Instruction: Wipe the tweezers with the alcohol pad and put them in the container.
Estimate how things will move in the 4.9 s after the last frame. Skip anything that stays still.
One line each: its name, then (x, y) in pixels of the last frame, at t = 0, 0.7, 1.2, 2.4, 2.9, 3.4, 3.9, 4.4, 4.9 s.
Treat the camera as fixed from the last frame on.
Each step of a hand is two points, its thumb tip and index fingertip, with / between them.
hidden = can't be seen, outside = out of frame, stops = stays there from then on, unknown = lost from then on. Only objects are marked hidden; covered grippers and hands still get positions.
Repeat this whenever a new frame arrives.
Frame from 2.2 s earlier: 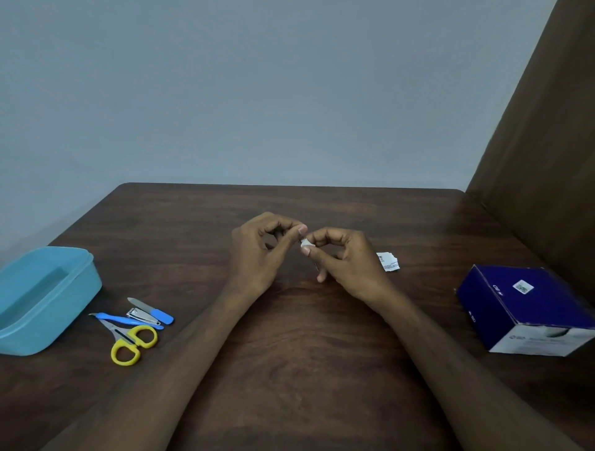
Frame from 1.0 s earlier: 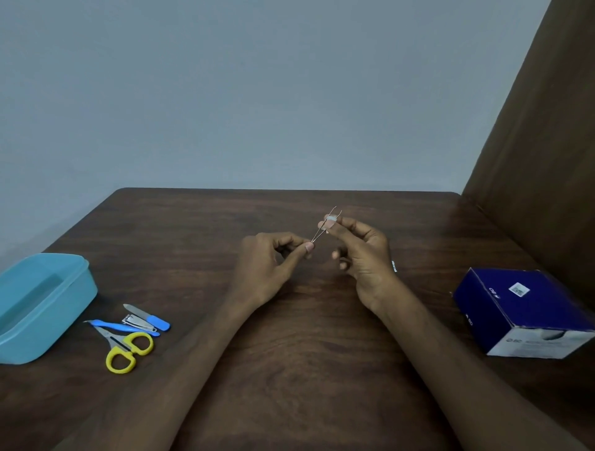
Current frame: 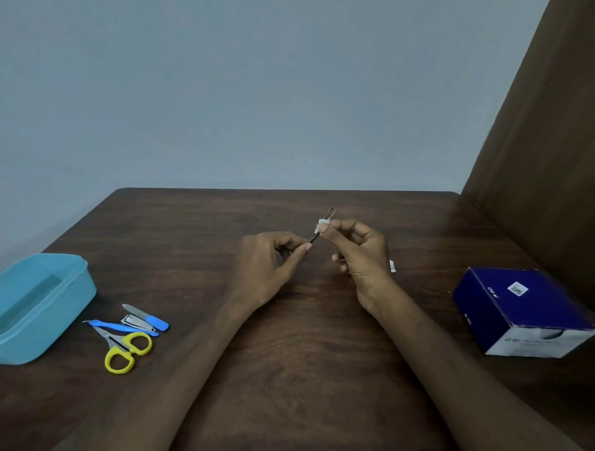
metal tweezers: (322, 228) (315, 219) (315, 216) (324, 231) (320, 223) (322, 230) (322, 231) (321, 233) (321, 226)
white alcohol pad: (323, 223) (338, 214) (319, 223) (335, 219) (350, 209) (337, 216) (337, 216) (331, 221) (318, 232)
left hand: (308, 246)/(309, 247) (303, 239)/(307, 253) (299, 233)/(308, 244) (305, 240)/(309, 256) (302, 236)/(306, 251) (309, 245)/(305, 258) stops
right hand: (321, 226)/(327, 229) (339, 217)/(334, 221) (322, 224)/(317, 228) (338, 222)/(336, 225) (355, 212)/(352, 213) (341, 217)/(343, 217) (343, 219)/(341, 218) (335, 221)/(333, 223) (319, 228)/(321, 235)

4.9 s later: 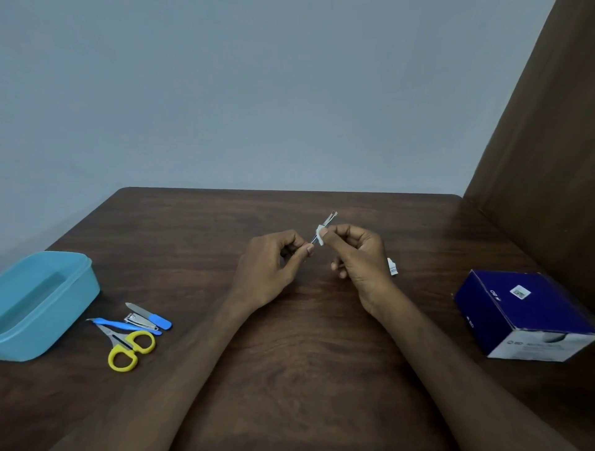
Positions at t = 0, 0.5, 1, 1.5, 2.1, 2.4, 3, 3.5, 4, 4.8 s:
metal tweezers: (324, 227) (319, 224) (316, 217) (328, 237) (317, 218) (318, 220) (289, 240) (289, 241) (293, 219) (51, 238)
white alcohol pad: (321, 233) (313, 235) (336, 220) (333, 221) (316, 229) (312, 236) (305, 250) (305, 250) (303, 239) (212, 291)
left hand: (311, 245)/(307, 255) (310, 242)/(304, 253) (305, 238)/(306, 252) (317, 254)/(313, 267) (306, 235)/(309, 255) (311, 241)/(310, 258) (279, 217)/(280, 232) (283, 220)/(280, 234) (295, 230)/(294, 223) (51, 250)/(38, 251)
right hand: (321, 229)/(324, 236) (318, 234)/(320, 237) (338, 221)/(340, 226) (335, 224)/(335, 221) (324, 228)/(320, 227) (314, 233)/(318, 235) (307, 249)/(306, 246) (307, 249)/(307, 245) (307, 236)/(307, 236) (214, 289)/(214, 288)

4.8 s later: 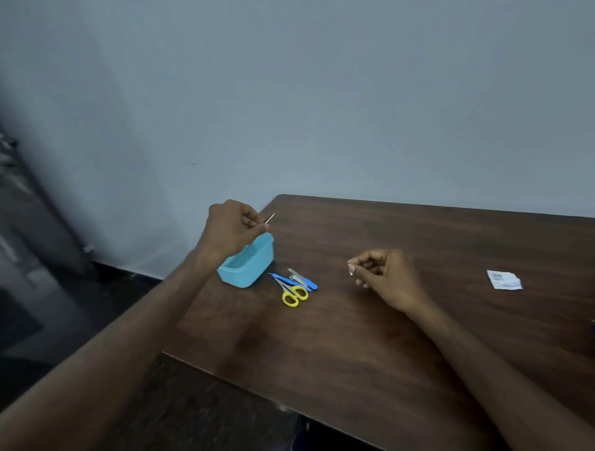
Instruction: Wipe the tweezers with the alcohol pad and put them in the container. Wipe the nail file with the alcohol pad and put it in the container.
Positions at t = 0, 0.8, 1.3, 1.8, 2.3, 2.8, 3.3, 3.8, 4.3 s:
white alcohol pad: (351, 270) (361, 271) (362, 269) (364, 268) (424, 250) (441, 250) (460, 244) (454, 241) (450, 235)
nail file with blue handle: (303, 279) (303, 279) (303, 279) (312, 277) (384, 266) (429, 245) (438, 241) (442, 240) (445, 244)
left hand: (267, 228)/(261, 227) (247, 249)/(241, 240) (290, 253)/(300, 252) (294, 258)/(297, 259) (356, 254)/(357, 251) (412, 254)/(403, 258) (418, 250)/(417, 253) (421, 251)/(421, 255) (428, 253)/(424, 258)
right hand: (353, 268)/(353, 268) (362, 268)/(361, 268) (362, 268)/(362, 268) (365, 265)/(365, 266) (425, 246)/(424, 246) (445, 244)/(441, 245) (461, 247)/(463, 238) (450, 241)/(455, 235) (450, 237)/(455, 234)

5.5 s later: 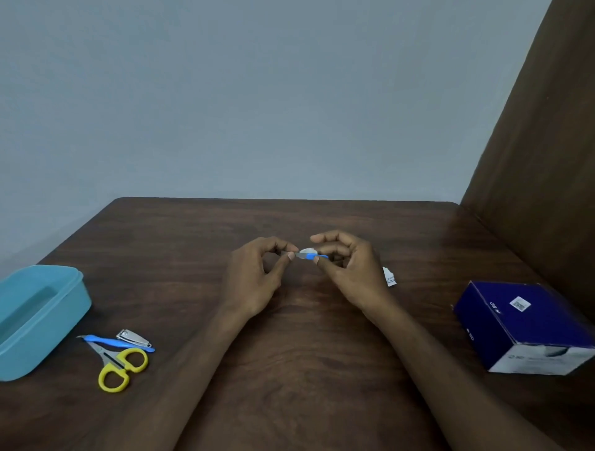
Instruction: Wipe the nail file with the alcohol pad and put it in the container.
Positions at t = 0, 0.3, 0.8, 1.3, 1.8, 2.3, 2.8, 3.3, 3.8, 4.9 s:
white alcohol pad: (309, 251) (310, 248) (318, 247) (332, 247) (340, 238) (317, 248) (322, 245) (330, 242) (330, 241) (336, 229)
nail file with blue handle: (308, 256) (306, 253) (306, 251) (309, 250) (305, 247) (311, 249) (309, 251) (309, 250) (309, 247) (312, 240)
right hand: (313, 258)/(314, 243) (312, 256)/(317, 240) (313, 252)/(325, 239) (317, 249)/(333, 238) (335, 237)/(343, 234) (313, 253)/(322, 253) (315, 249)/(324, 234) (322, 246)/(330, 231) (322, 244)/(329, 226) (331, 231)/(329, 235)

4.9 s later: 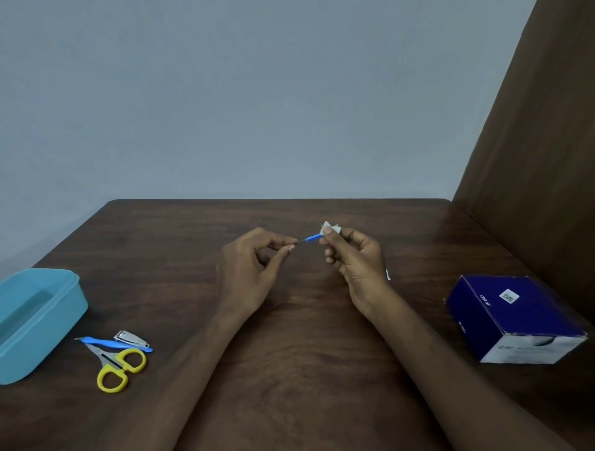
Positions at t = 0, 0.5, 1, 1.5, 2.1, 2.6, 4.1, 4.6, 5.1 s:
white alcohol pad: (330, 228) (317, 229) (312, 236) (332, 229) (319, 236) (308, 237) (311, 235) (317, 231) (310, 237)
nail file with blue handle: (307, 239) (305, 234) (306, 236) (304, 234) (307, 242) (306, 239) (313, 234) stops
left hand: (291, 245)/(292, 243) (288, 242)/(289, 239) (291, 246)/(292, 242) (290, 243)/(293, 243) (293, 249)/(297, 248) (290, 248)/(294, 244) (299, 246)/(298, 251) (300, 251)/(301, 258) (301, 252)/(300, 261)
right hand: (325, 229)/(323, 234) (315, 239)/(310, 236) (311, 245)/(307, 244) (337, 233)/(337, 228) (324, 241)/(320, 232) (319, 244)/(312, 232) (309, 239)/(307, 244) (313, 235)/(314, 239) (307, 240)/(309, 245)

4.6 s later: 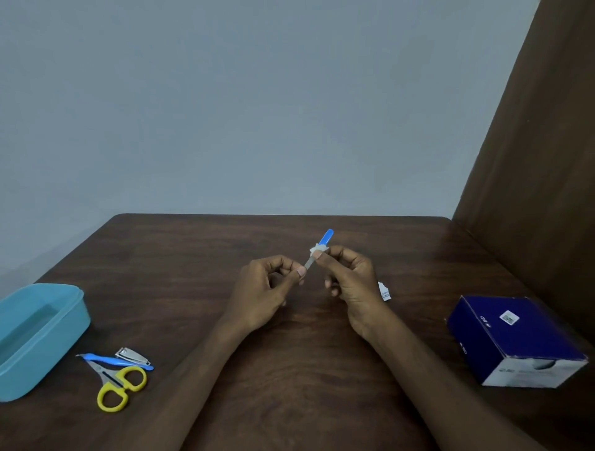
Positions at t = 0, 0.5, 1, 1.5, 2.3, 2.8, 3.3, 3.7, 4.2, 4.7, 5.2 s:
white alcohol pad: (318, 249) (311, 255) (297, 271) (302, 265) (306, 259) (328, 249) (327, 251) (311, 259) (341, 241) (339, 242) (337, 244)
nail file with blue handle: (318, 249) (316, 252) (294, 265) (297, 263) (304, 254) (309, 261) (313, 265) (314, 260) (309, 258) (313, 260) (315, 264)
left hand: (302, 269)/(302, 276) (302, 270)/(301, 278) (284, 247)/(288, 251) (286, 256)/(288, 259) (291, 261)/(291, 264) (300, 274)/(296, 277) (302, 274)/(295, 282) (303, 269)/(294, 275) (301, 267)/(293, 276) (303, 270)/(295, 280) (305, 272)/(297, 282)
right hand: (314, 253)/(315, 257) (309, 258)/(310, 263) (299, 275)/(299, 279) (303, 265)/(303, 272) (306, 262)/(303, 262) (330, 248)/(333, 234) (332, 257)/(327, 248) (313, 265)/(311, 261) (345, 242)/(348, 240) (345, 246)/(344, 243) (341, 249)/(339, 245)

